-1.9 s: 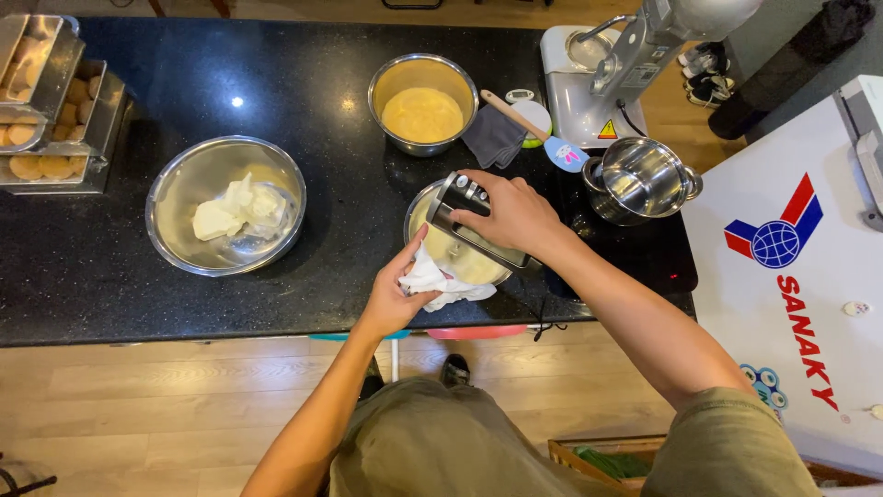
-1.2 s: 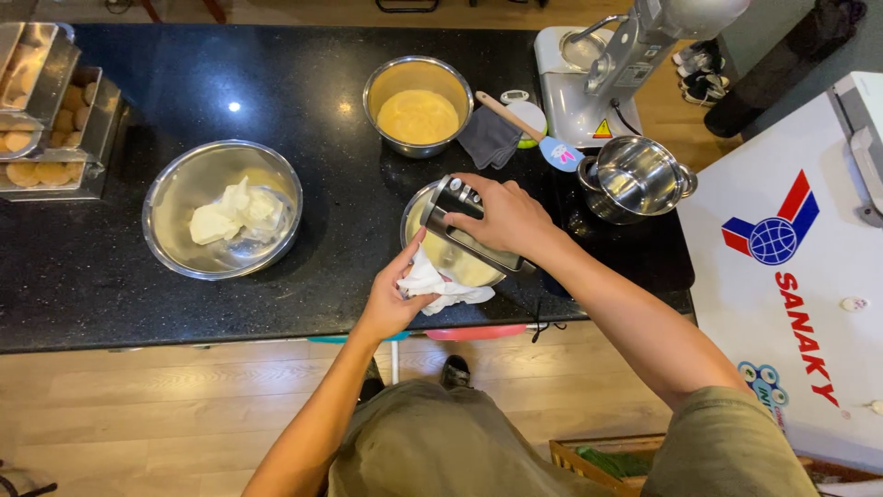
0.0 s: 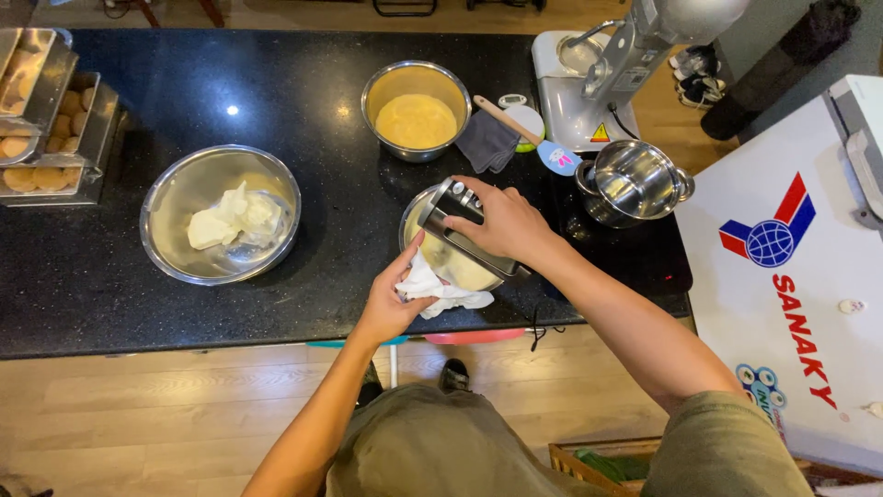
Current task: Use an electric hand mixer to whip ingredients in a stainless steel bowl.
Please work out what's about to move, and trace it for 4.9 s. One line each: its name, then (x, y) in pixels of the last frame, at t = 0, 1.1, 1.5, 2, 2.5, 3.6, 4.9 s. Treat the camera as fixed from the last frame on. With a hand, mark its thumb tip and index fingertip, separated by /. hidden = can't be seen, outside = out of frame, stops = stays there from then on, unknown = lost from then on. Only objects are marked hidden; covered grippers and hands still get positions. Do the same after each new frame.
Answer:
black and silver electric hand mixer: (465, 226) (470, 225) (465, 220) (467, 217) (467, 212) (480, 212) (464, 201)
white paper towel: (437, 287) (437, 290) (435, 285) (436, 284) (438, 282) (404, 316) (462, 319)
left hand: (438, 300)/(422, 230) (437, 302)/(423, 232) (438, 299)/(422, 231) (437, 297)/(422, 230) (439, 297)/(423, 230) (407, 320)/(404, 283) (454, 311)/(459, 301)
right hand: (447, 227)/(455, 177) (449, 224)/(459, 176) (447, 221)/(457, 173) (450, 218)/(463, 170) (449, 212)/(464, 164) (460, 211)/(466, 163) (448, 195)/(463, 158)

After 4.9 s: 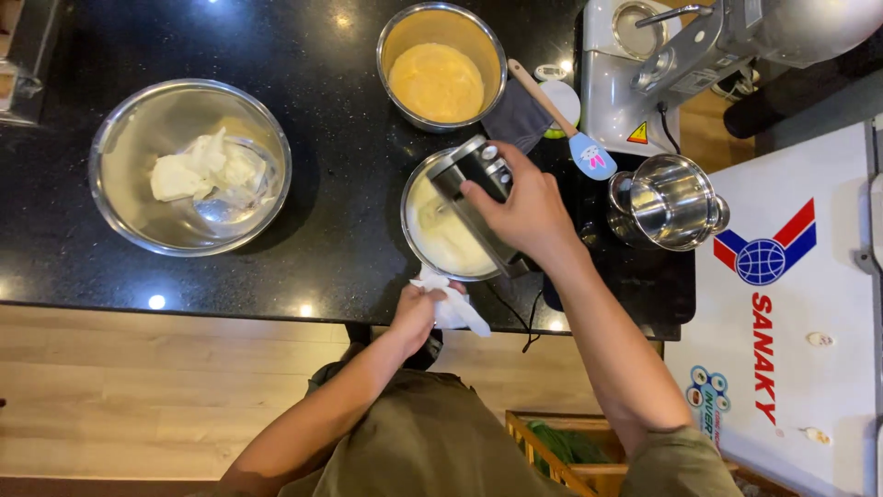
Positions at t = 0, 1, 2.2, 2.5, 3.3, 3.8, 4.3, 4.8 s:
black and silver electric hand mixer: (483, 200) (471, 214) (467, 225) (460, 223) (455, 229) (448, 242) (484, 213) (492, 219)
white paper towel: (451, 302) (405, 300) (328, 194) (340, 173) outside (532, 78) (513, 9) (353, 266)
left hand: (444, 294)/(451, 283) (396, 301)/(394, 291) (348, 203)/(330, 174) (355, 183)/(346, 157) (506, 19)/outside (529, 103)/(550, 85) (497, 7)/(507, 12) (367, 287)/(363, 257)
right hand: (467, 191)/(492, 147) (457, 197)/(481, 150) (455, 214)/(481, 170) (449, 216)/(477, 171) (438, 252)/(469, 190) (436, 266)/(465, 223) (470, 221)/(498, 181) (481, 208)/(503, 160)

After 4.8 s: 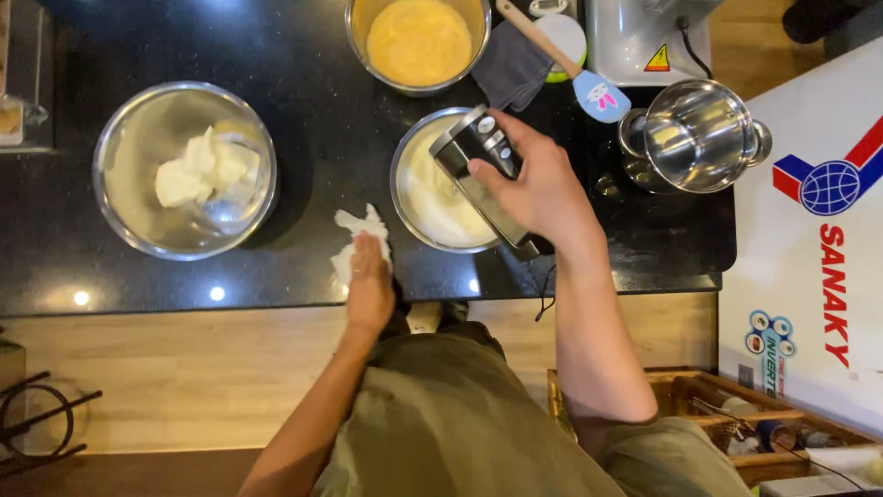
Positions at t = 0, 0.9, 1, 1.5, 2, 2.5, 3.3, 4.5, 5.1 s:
white paper towel: (362, 244) (434, 286) (437, 285) (454, 279) (447, 265) (445, 274) (473, 281) (470, 274) (465, 272)
left hand: (379, 262)/(370, 233) (416, 273)/(434, 266) (417, 269)/(435, 263) (444, 277)/(422, 245) (451, 281)/(447, 271) (454, 288)/(451, 280) (464, 278)/(465, 271) (461, 273)/(457, 265) (454, 272)/(451, 262)
right hand: (472, 167)/(489, 111) (477, 175)/(493, 120) (477, 174)/(494, 120) (477, 161)/(501, 114) (471, 162)/(486, 98) (467, 174)/(472, 106) (471, 170)/(473, 100) (471, 134)/(466, 109) (476, 141)/(470, 109)

